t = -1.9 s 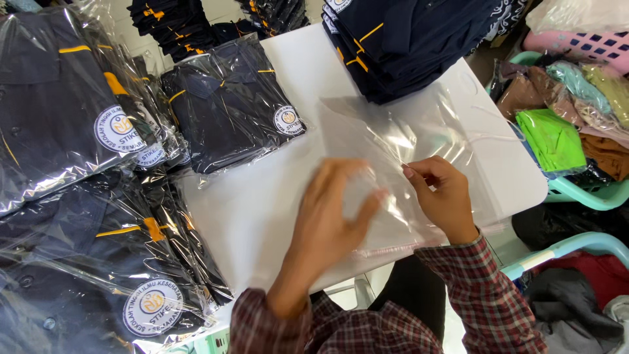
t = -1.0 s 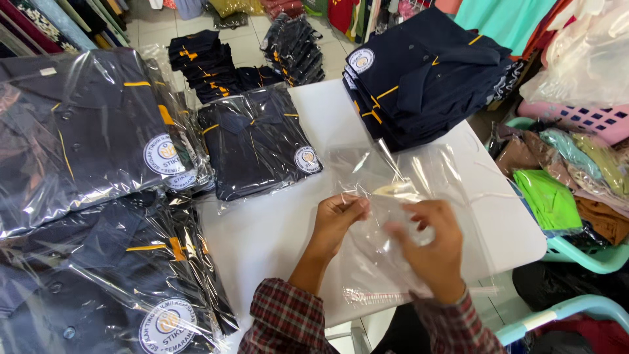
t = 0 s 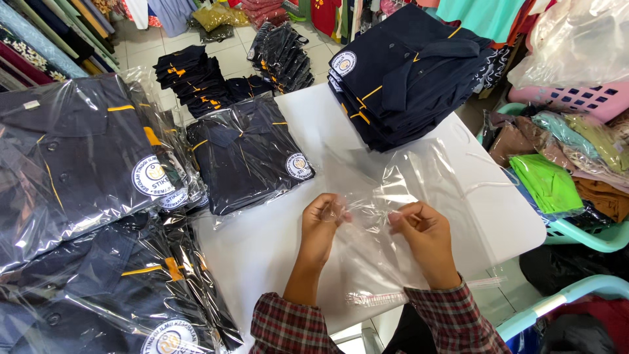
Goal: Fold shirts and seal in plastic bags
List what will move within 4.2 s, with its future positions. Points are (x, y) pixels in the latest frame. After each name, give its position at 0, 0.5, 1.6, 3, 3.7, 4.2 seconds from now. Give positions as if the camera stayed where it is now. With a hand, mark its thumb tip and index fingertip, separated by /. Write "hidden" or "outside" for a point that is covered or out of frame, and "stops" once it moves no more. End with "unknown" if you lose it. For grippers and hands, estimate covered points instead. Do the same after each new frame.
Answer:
clear plastic bag: (375, 224) (372, 223) (366, 213) (312, 213) (318, 238) (299, 215)
left hand: (341, 206)/(344, 207) (371, 230)/(364, 207) (325, 206)/(317, 214) (309, 201)/(310, 179) (313, 214)/(269, 179) (313, 214)/(292, 187)
right hand: (392, 221)/(397, 222) (385, 203)/(392, 205) (411, 213)/(414, 220) (370, 283)/(349, 274) (370, 313)/(346, 312) (355, 273)/(334, 251)

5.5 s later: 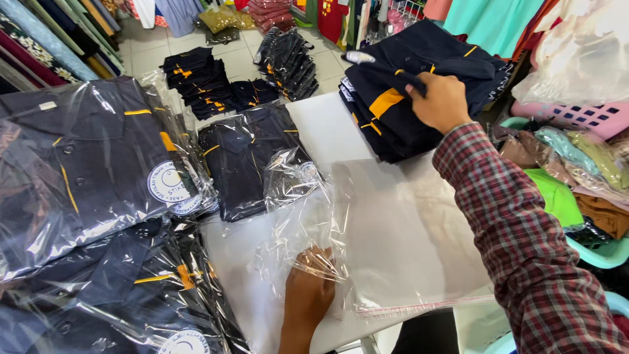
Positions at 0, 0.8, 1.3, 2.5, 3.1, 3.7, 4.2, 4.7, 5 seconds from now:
clear plastic bag: (300, 226) (298, 231) (302, 242) (314, 223) stops
folded navy polo shirt with yellow trim: (425, 69) (422, 75) (428, 73) (420, 165) (447, 209) (476, 254) (467, 270) (447, 276) (434, 265)
left hand: (333, 270)/(331, 255) (329, 276)/(333, 258) (357, 307)/(350, 316) (403, 188)/(408, 185) (350, 240)/(396, 213) (378, 232)/(404, 228) (369, 224)/(408, 224) (410, 258)/(404, 242) (399, 235)/(384, 224)
right hand: (409, 91)/(417, 94) (403, 115)/(395, 88) (424, 91)/(418, 67) (430, 254)/(467, 229) (481, 232)/(477, 219) (544, 267)/(536, 253) (530, 257)/(521, 248) (503, 249)/(483, 243) (471, 279)/(463, 265)

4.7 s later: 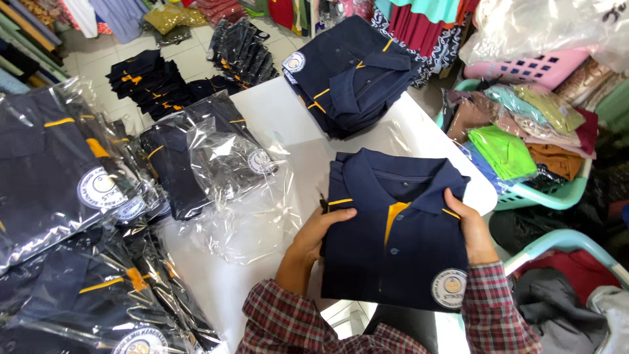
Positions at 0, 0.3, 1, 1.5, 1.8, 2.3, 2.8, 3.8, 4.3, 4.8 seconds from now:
clear plastic bag: (244, 192) (244, 192) (244, 192) (244, 192) (244, 192) (244, 192) (244, 192) (258, 207) (224, 243) (280, 254)
folded navy polo shirt with yellow trim: (395, 228) (381, 220) (385, 220) (381, 208) (382, 204) (389, 204) (388, 212) (445, 215) (447, 222) (443, 223)
left hand: (359, 217)/(357, 205) (345, 197)/(336, 191) (361, 210)/(326, 187) (358, 223)/(354, 197) (367, 222)/(347, 195) (354, 236)/(355, 207) (364, 233)/(358, 215) (237, 206)/(242, 201) (255, 253)/(276, 239) (308, 278)/(360, 334)
right hand: (449, 196)/(433, 195) (422, 228)/(417, 217) (383, 219)/(411, 195) (374, 214)/(410, 183) (375, 202)/(403, 165) (366, 222)/(406, 177) (373, 232)/(388, 198) (432, 238)/(438, 210) (439, 240)/(441, 208) (436, 243)/(439, 215)

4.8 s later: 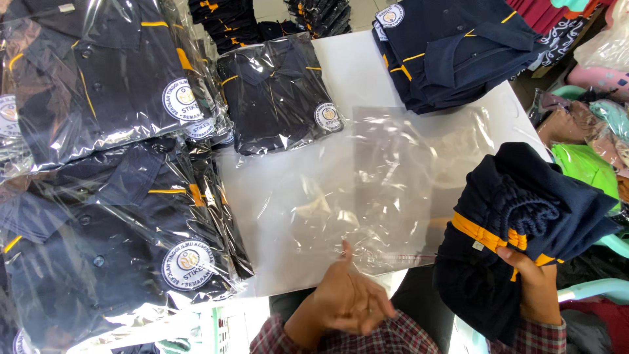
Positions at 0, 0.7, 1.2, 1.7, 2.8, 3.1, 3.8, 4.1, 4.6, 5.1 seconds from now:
clear plastic bag: (329, 216) (369, 191) (342, 137) (389, 160) (346, 110) (345, 109) (357, 91) (361, 96) (400, 96) (402, 107)
folded navy polo shirt with yellow trim: (516, 236) (529, 249) (579, 249) (413, 262) (386, 212) (388, 207) (410, 198) (390, 210) (409, 197) (404, 184)
left hand: (349, 247)/(394, 317) (305, 207)/(311, 199) (271, 95)/(278, 114) (375, 158)/(355, 156) (385, 171)/(394, 161) (365, 155)/(378, 152) (366, 155)/(372, 139) (369, 156)/(380, 143) (378, 174)/(390, 160) (361, 184)/(362, 177)
right hand: (500, 254)/(512, 227) (508, 272)/(524, 247) (564, 276)/(603, 257) (433, 262)/(422, 266) (368, 250)/(388, 178) (392, 245)/(396, 174) (404, 217)/(429, 170) (379, 242)/(396, 180) (390, 214)/(420, 179) (380, 181)/(421, 160)

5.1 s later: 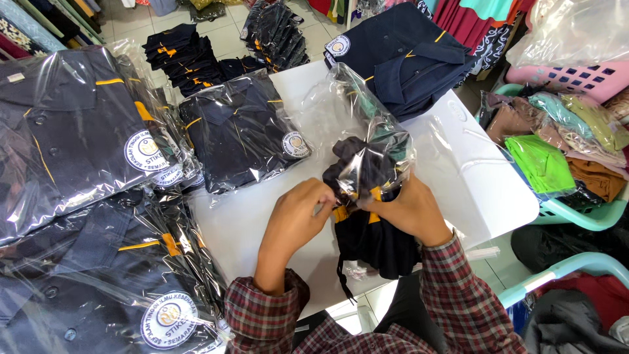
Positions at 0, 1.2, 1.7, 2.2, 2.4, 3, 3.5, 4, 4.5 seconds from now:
clear plastic bag: (359, 133) (354, 120) (350, 126) (357, 136) (356, 137) (353, 146) (336, 152) (327, 148) (329, 150)
folded navy polo shirt with yellow trim: (371, 205) (375, 212) (379, 210) (380, 210) (379, 212) (375, 212) (361, 214) (351, 211) (345, 207)
left hand: (333, 210)/(332, 203) (388, 176)/(386, 181) (381, 185)/(381, 185) (354, 194)/(353, 190) (354, 203)/(352, 204) (325, 233)/(316, 209) (308, 248)/(311, 231) (379, 175)/(385, 175) (398, 203)/(396, 209)
right hand: (349, 205)/(384, 179) (391, 175)/(406, 171) (400, 187)/(403, 166) (436, 186)/(428, 178) (428, 201)/(426, 189) (416, 255)/(439, 222) (407, 231)/(414, 210) (391, 236)/(402, 215) (396, 235)/(403, 212)

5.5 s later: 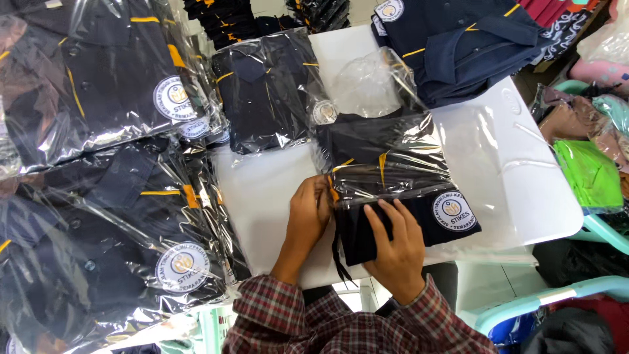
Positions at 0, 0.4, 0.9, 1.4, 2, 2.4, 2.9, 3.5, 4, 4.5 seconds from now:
clear plastic bag: (381, 133) (381, 125) (386, 124) (380, 124) (382, 134) (384, 134) (381, 147) stops
folded navy polo shirt with yellow trim: (395, 185) (391, 172) (391, 170) (385, 175) (391, 164) (393, 164) (384, 174) (384, 169) (387, 174) (384, 165)
left hand: (325, 195)/(329, 183) (326, 183)/(322, 170) (332, 175)/(332, 162) (323, 172)/(323, 171) (350, 190)/(353, 183) (377, 215)/(384, 209) (434, 258)/(447, 234) (428, 215)/(439, 201) (390, 276)/(390, 259) (326, 214)/(330, 186)
right hand: (368, 242)/(368, 212) (376, 221)/(376, 209) (398, 208)/(406, 205) (349, 222)/(366, 198) (377, 208)/(397, 198) (380, 211)/(381, 222) (447, 200)/(455, 177) (460, 206)/(455, 205) (434, 239)/(448, 201) (438, 207)/(457, 193)

